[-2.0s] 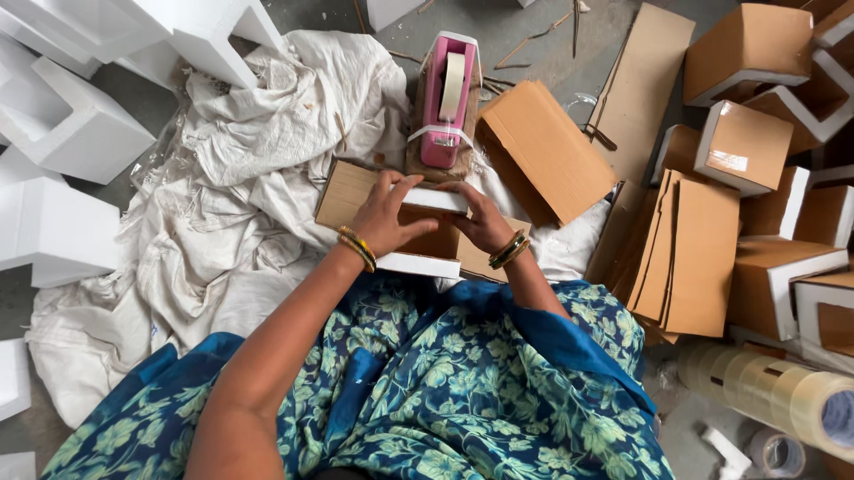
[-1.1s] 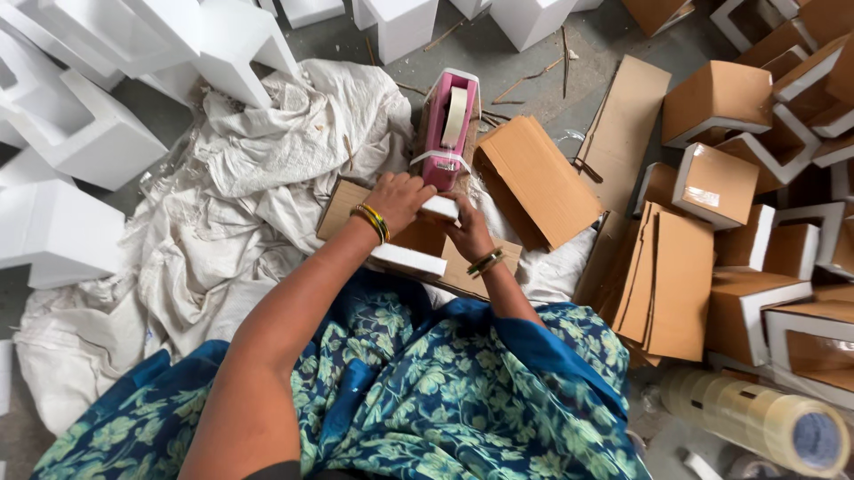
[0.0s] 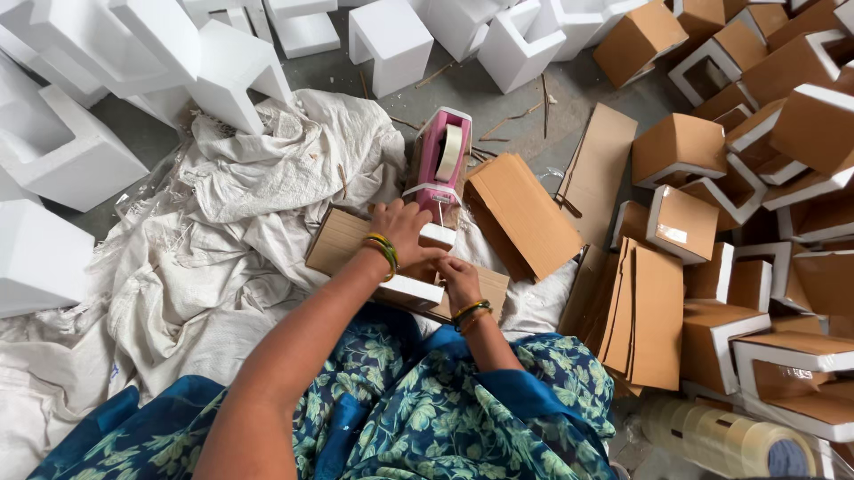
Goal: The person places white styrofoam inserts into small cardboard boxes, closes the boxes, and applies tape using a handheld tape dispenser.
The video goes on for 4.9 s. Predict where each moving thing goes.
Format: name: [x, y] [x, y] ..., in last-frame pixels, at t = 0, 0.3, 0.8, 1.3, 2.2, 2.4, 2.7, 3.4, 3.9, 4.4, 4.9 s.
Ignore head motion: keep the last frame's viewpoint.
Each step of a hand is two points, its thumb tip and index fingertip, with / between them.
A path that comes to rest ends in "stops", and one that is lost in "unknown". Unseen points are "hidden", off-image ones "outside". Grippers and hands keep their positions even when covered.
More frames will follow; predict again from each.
cardboard-covered U-shaped foam insert: [415, 264] [419, 263] [417, 269] [420, 271] [432, 274] [422, 278] [419, 277] [421, 275] [421, 290] [406, 290] [398, 291]
left hand: [438, 256]/[424, 223] [429, 249]/[426, 222] [429, 254]/[428, 231] [414, 255]/[422, 232] [426, 266]/[432, 228] [414, 187]/[397, 172] [417, 180]/[409, 183] [409, 258]/[387, 220] [392, 233]/[402, 218] [395, 236]/[388, 237] [378, 246]/[376, 225]
right hand: [435, 263]/[434, 265] [455, 253]/[444, 250] [440, 218]/[439, 216] [443, 245]/[442, 235] [437, 261]/[456, 212] [437, 264]/[433, 236] [430, 262]/[427, 236] [442, 263]/[439, 235] [445, 276]/[439, 247] [445, 273]/[438, 257] [438, 275]/[429, 259]

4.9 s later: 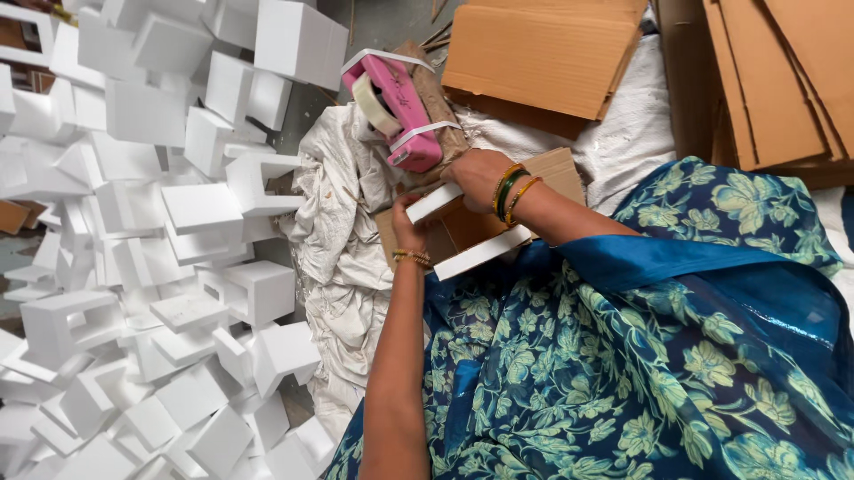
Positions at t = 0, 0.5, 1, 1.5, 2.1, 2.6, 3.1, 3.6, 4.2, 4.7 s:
cardboard-covered U-shaped foam insert: [467, 227] [469, 229] [440, 226] [436, 218] [433, 209] [426, 201] [434, 206] [448, 218] [461, 220] [478, 202]
left hand: [429, 202]/[416, 187] [459, 219]/[448, 204] [414, 214]/[403, 187] [389, 157]/[388, 163] [411, 198]/[412, 204] [433, 190]/[441, 192] [451, 198]/[464, 182] [439, 235]/[437, 236] [439, 169]/[438, 173] [447, 190]/[444, 187]
right hand: [473, 192]/[456, 186] [472, 195]/[462, 187] [450, 223]/[438, 170] [435, 202]/[423, 154] [436, 185]/[431, 158] [437, 173]/[433, 146] [446, 172]/[443, 155] [456, 196]/[454, 180] [465, 190]/[460, 175] [465, 185]/[445, 164]

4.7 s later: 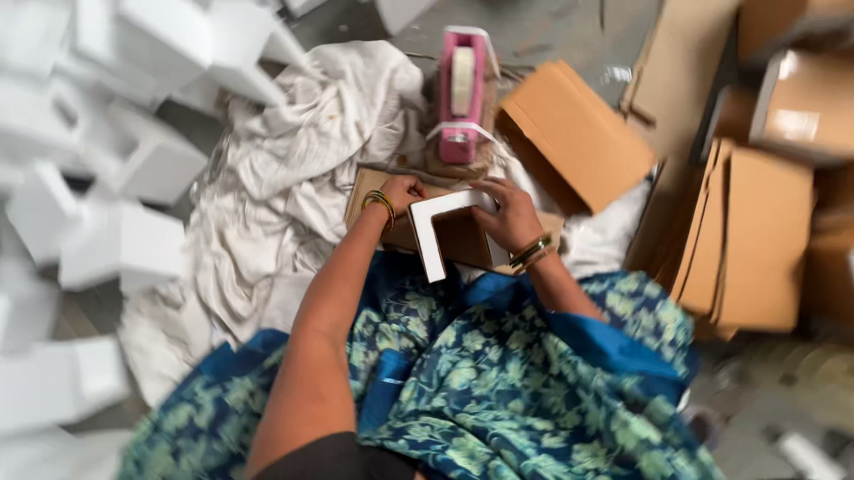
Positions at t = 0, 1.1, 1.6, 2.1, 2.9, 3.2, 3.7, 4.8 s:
cardboard-covered U-shaped foam insert: [454, 232] [480, 246] [495, 245] [504, 242] hidden hidden hidden outside
white U-shaped foam insert: [123, 245] [123, 245] [123, 245] [123, 245] [167, 232] [152, 187] [483, 220] [493, 226]
left hand: [424, 201]/[422, 197] [453, 196]/[442, 185] [473, 210]/[485, 207] [472, 208]/[489, 205] [192, 214]/[170, 260] [196, 199]/[196, 212] [489, 292]/[494, 282] [411, 228]/[388, 214]
right hand: [472, 215]/[468, 188] [530, 254]/[524, 226] [481, 212]/[468, 218] [482, 201]/[474, 210] [641, 204]/[630, 206] [658, 217]/[645, 212] [531, 233]/[545, 197] [536, 238]/[559, 200]

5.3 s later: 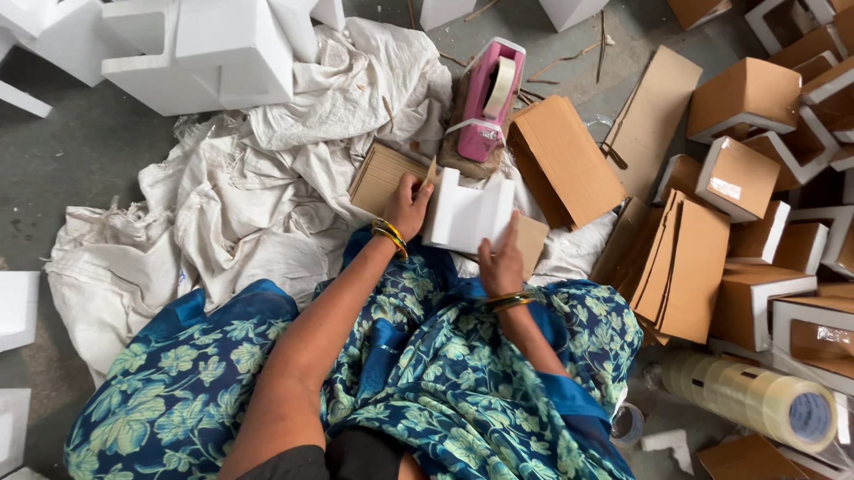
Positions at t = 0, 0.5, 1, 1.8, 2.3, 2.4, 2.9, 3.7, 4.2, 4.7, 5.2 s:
white U-shaped foam insert: [471, 213] [489, 206] [479, 202] [475, 208] [469, 205] [467, 205] [456, 238] [451, 198] [448, 210] [460, 211] [513, 222]
long tan cardboard strip: [427, 189] [455, 183] [449, 175] [445, 181] hidden hidden hidden [434, 176] [427, 195] [497, 253] [487, 328]
orange-brown cardboard sheet: [568, 159] [568, 159] [568, 159] [574, 151] [566, 147] [570, 145] [461, 193] [465, 216] [458, 228] [460, 220] [500, 226]
left hand: [432, 186]/[420, 184] [476, 235]/[443, 182] [460, 217]/[438, 183] [445, 215]/[428, 190] [440, 212]/[429, 171] [439, 213]/[429, 172] [450, 213]/[446, 208] [443, 221]/[433, 182] [444, 226]/[417, 183] [439, 212]/[428, 195] [471, 185]/[484, 142]
right hand: [486, 244]/[521, 214] [496, 237]/[528, 213] [480, 238]/[519, 206] [549, 192]/[597, 143] [556, 200]/[610, 143] [559, 197]/[618, 140] [491, 266]/[479, 205] [481, 239]/[490, 240] [464, 247]/[471, 242] [495, 217]/[482, 209] [550, 229]/[525, 204]

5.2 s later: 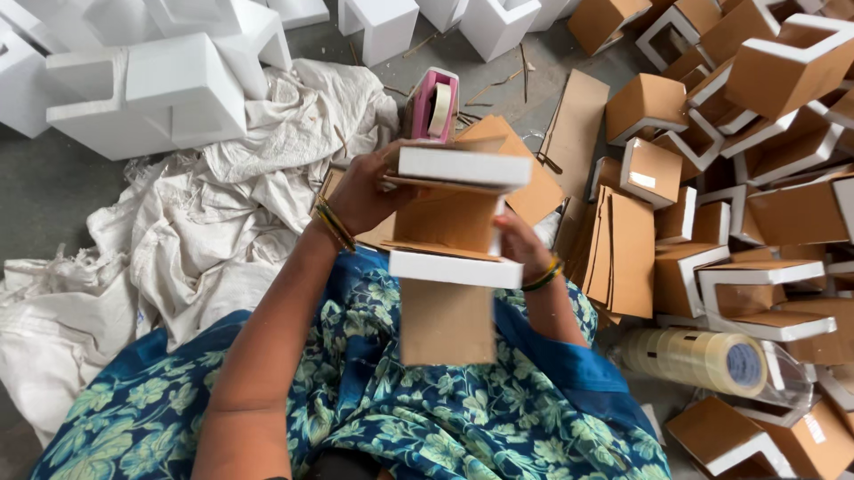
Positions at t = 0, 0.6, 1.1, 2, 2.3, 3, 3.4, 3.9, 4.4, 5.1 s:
white U-shaped foam insert: [458, 217] [417, 239] [419, 240] [418, 243] [419, 240] [422, 237] [422, 248] stops
long tan cardboard strip: [447, 313] [413, 303] [414, 303] [414, 305] [420, 304] [432, 299] [436, 301] [436, 303] [439, 303] [433, 310]
orange-brown cardboard sheet: [447, 223] [412, 235] [410, 240] [409, 248] [412, 246] [415, 239] [412, 257] [411, 256] [415, 252] [418, 251]
left hand: [418, 190]/[424, 152] [403, 234]/[396, 183] [404, 200]/[390, 181] [401, 213]/[391, 206] [411, 236]/[406, 213] [409, 227]/[394, 204] [409, 229]/[395, 207] [423, 228]/[432, 191] [430, 232]/[425, 197] [425, 224]/[425, 200]
right hand: [493, 226]/[470, 209] [440, 232]/[439, 188] [445, 215]/[437, 200] [433, 221]/[426, 201] [436, 220]/[429, 193] [443, 246]/[450, 236] [429, 245]/[439, 249] [427, 245]/[438, 248] [429, 248]/[429, 244] [432, 248]/[438, 239]

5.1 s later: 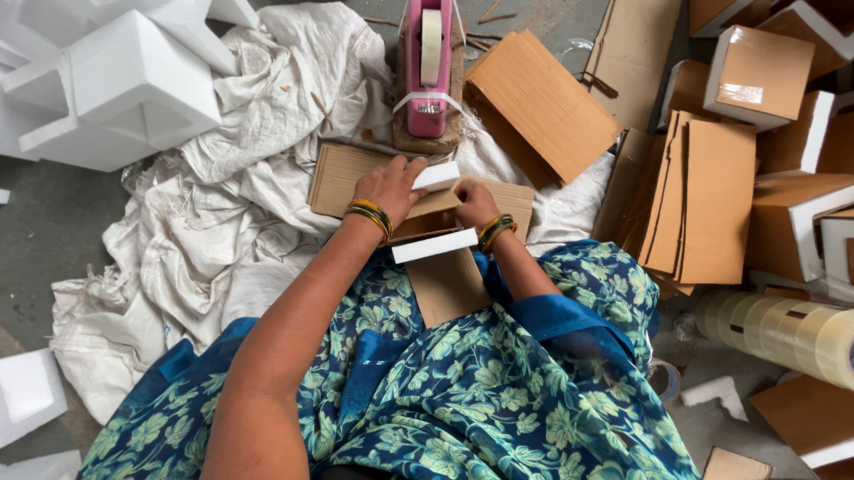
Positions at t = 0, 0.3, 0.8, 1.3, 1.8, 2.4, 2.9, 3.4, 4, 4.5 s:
white U-shaped foam insert: [431, 211] [431, 214] [435, 218] [432, 217] [436, 222] [434, 214] [424, 213] [422, 203] [413, 200] [413, 189]
long tan cardboard strip: [447, 283] [445, 284] [449, 286] [445, 288] [444, 293] [444, 285] [431, 283] [426, 278] [422, 270] [413, 262]
orange-brown cardboard sheet: [427, 217] [427, 218] [435, 220] [425, 219] [424, 222] [423, 215] [415, 214] [418, 202] [414, 202] [412, 191]
left hand: [424, 193]/[422, 162] [424, 195]/[424, 164] [432, 216]/[423, 163] [389, 196]/[384, 149] [394, 215]/[393, 185] [400, 207]/[401, 181] [400, 197]/[390, 146] [404, 161]/[403, 158] [418, 186]/[416, 159] [420, 173]/[416, 150]
right hand: [448, 206]/[455, 194] [436, 194]/[447, 176] [443, 193]/[453, 185] [452, 201]/[444, 177] [451, 205]/[435, 175] [442, 195]/[436, 156] [431, 193]/[435, 163] [443, 185]/[441, 153] [432, 182]/[429, 155] [467, 95]/[463, 96]

